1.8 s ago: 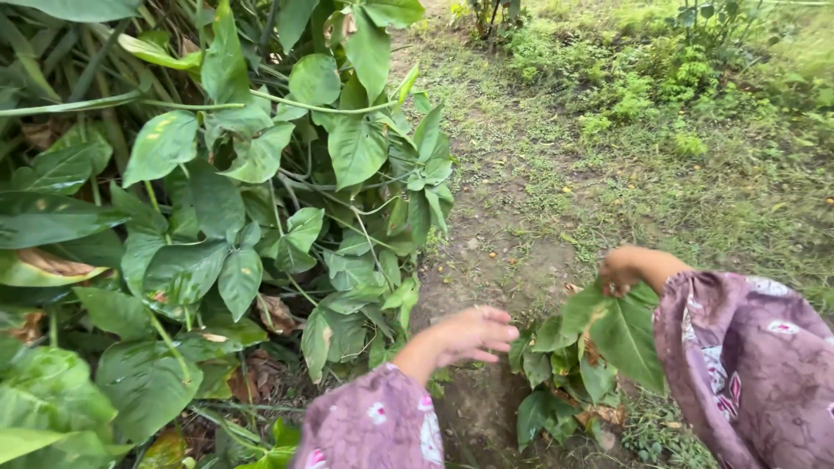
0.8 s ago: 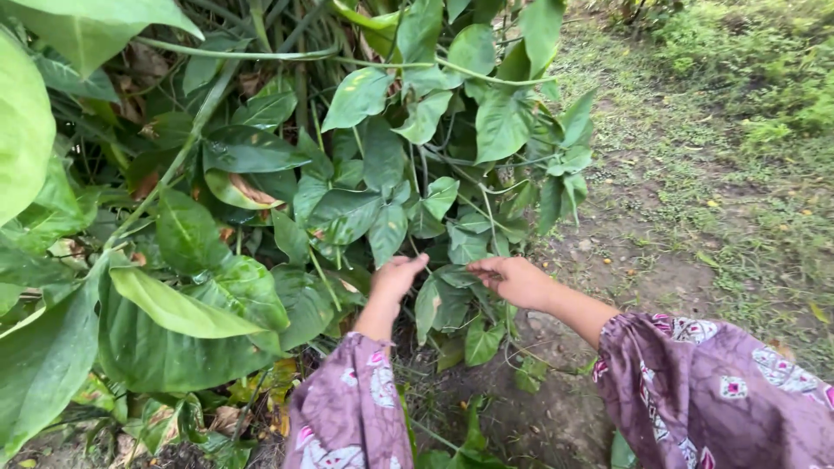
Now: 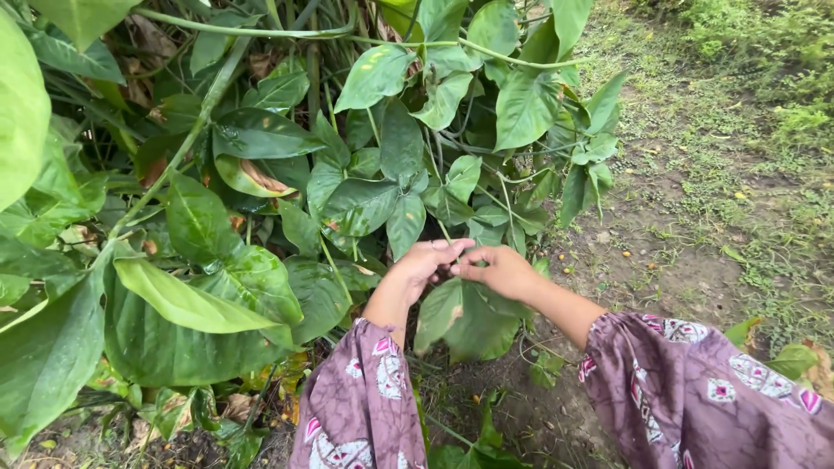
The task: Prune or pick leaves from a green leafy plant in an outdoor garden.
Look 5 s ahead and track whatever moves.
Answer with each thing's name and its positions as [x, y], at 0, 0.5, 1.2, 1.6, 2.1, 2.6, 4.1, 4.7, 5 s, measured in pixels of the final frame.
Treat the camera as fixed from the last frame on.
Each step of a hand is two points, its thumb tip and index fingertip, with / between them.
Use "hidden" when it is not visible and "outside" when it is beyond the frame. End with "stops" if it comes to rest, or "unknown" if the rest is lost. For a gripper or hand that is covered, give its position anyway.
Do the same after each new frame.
green lobed leaf with a brown spot: [469, 317] [476, 301] [537, 291] [684, 308] [803, 398] hidden hidden hidden hidden
dry brown leaf: [418, 273] [418, 273] [418, 273] [418, 273] [418, 273] [418, 273] [376, 256] [456, 259] [466, 248]
left hand: [460, 244]/[470, 243] [468, 235]/[465, 240] [516, 238]/[519, 256] [616, 277]/[624, 276] [721, 359]/[714, 357] [566, 302]/[562, 299] [380, 264]/[373, 256] [417, 229]/[425, 224] [418, 203]/[427, 194]
right hand: [456, 273]/[459, 273] [474, 261]/[472, 261] [530, 235]/[522, 239] [671, 261]/[655, 253] [785, 331]/[808, 320] [611, 290]/[608, 279] [380, 237]/[379, 245] [428, 228]/[427, 239] [433, 212]/[431, 223]

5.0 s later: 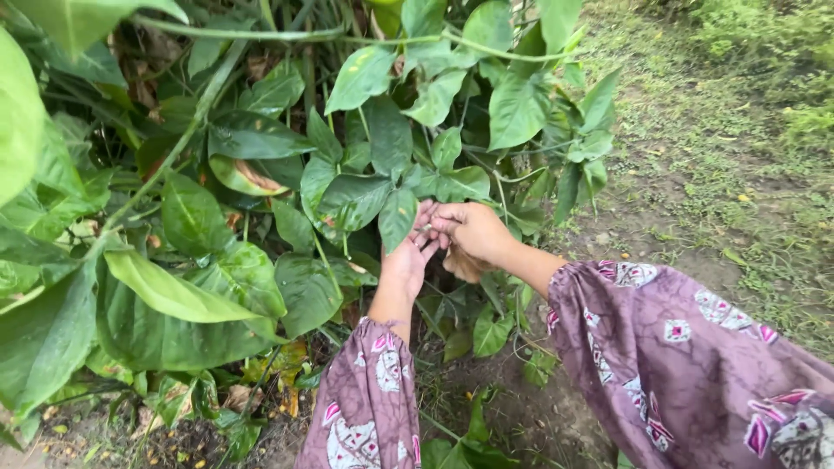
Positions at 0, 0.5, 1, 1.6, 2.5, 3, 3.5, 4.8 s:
dry brown leaf: [465, 263] [494, 258] [525, 194] [554, 306] outside hidden hidden hidden
left hand: [418, 213]/[429, 204] [433, 202]/[435, 200] [428, 207]/[422, 207] [510, 261]/[516, 270] [742, 335]/[735, 329] [587, 279]/[588, 277] [442, 325]/[446, 322] [433, 259]/[431, 263]
right hand: [434, 223]/[432, 234] [447, 213]/[434, 214] [457, 226]/[436, 225] [515, 237]/[504, 231] [794, 311]/[796, 298] [667, 282]/[659, 280] [571, 300]/[563, 305] [480, 281]/[467, 269]

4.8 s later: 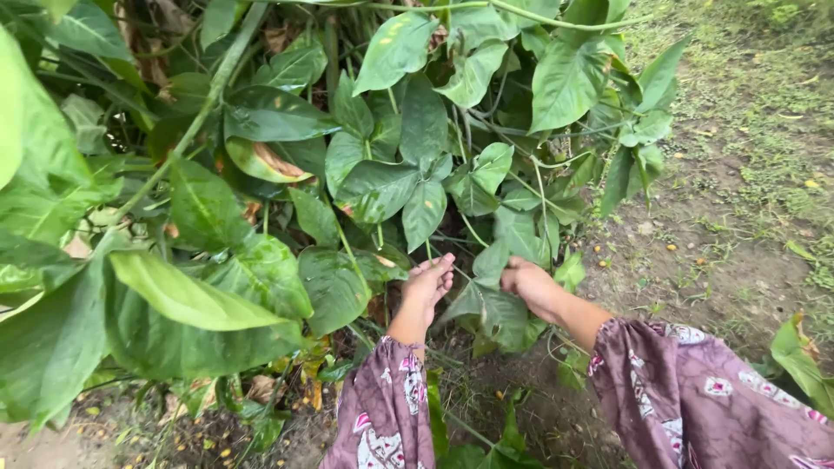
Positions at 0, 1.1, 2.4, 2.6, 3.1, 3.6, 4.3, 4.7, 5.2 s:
dark green lobed leaf: [489, 313] [490, 347] outside hidden hidden hidden hidden hidden hidden
yellow-green lobed leaf: hidden hidden [518, 337] [518, 337] [518, 337] [518, 337] [518, 337] [518, 337] [490, 348]
left hand: [449, 258]/[447, 262] [427, 273]/[429, 279] outside [775, 321]/[749, 329] [454, 262]/[459, 262] [486, 301]/[479, 289] [424, 274]/[414, 285] [363, 254]/[353, 253] [405, 295]/[405, 300]
right hand: [500, 284]/[487, 270] [445, 319]/[449, 320] outside [796, 260]/[832, 275] [581, 270]/[577, 264] [559, 269]/[585, 240] [493, 378]/[465, 346] [520, 365]/[511, 341] [506, 353]/[497, 340]

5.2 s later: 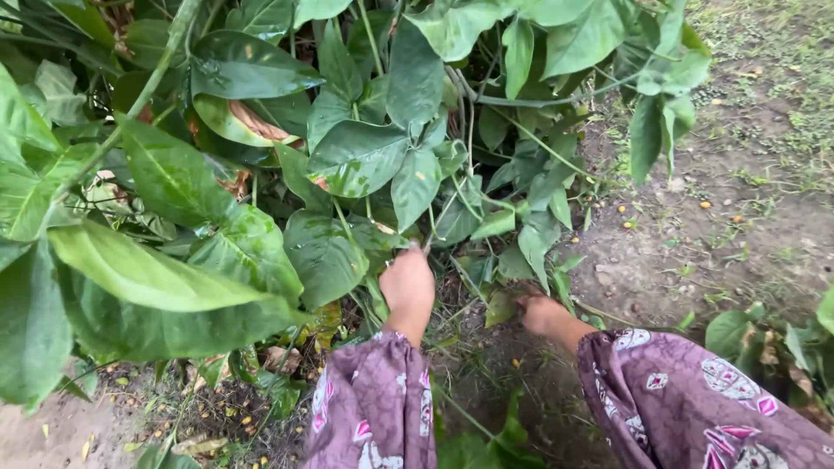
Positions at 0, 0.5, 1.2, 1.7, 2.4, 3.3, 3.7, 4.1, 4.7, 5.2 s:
pile of picked leaves: [775, 352] [775, 352] [775, 352] [775, 352] [775, 352] [775, 352] outside outside outside outside
yellow-green lobed leaf: [502, 307] [505, 312] [674, 264] [766, 330] outside outside outside outside outside outside
left hand: [416, 254]/[416, 259] [422, 256]/[422, 259] [581, 269]/[575, 199] [684, 284]/[688, 267] [668, 314]/[663, 305] [791, 316]/[703, 294] outside/[799, 310] outside outside/[833, 314] [636, 267]/[648, 253]
right hand: [523, 312]/[514, 300] [534, 309]/[523, 308] [656, 233]/[646, 223] [785, 271]/[747, 250] outside/[812, 272] outside outside outside outside [668, 269]/[670, 222]

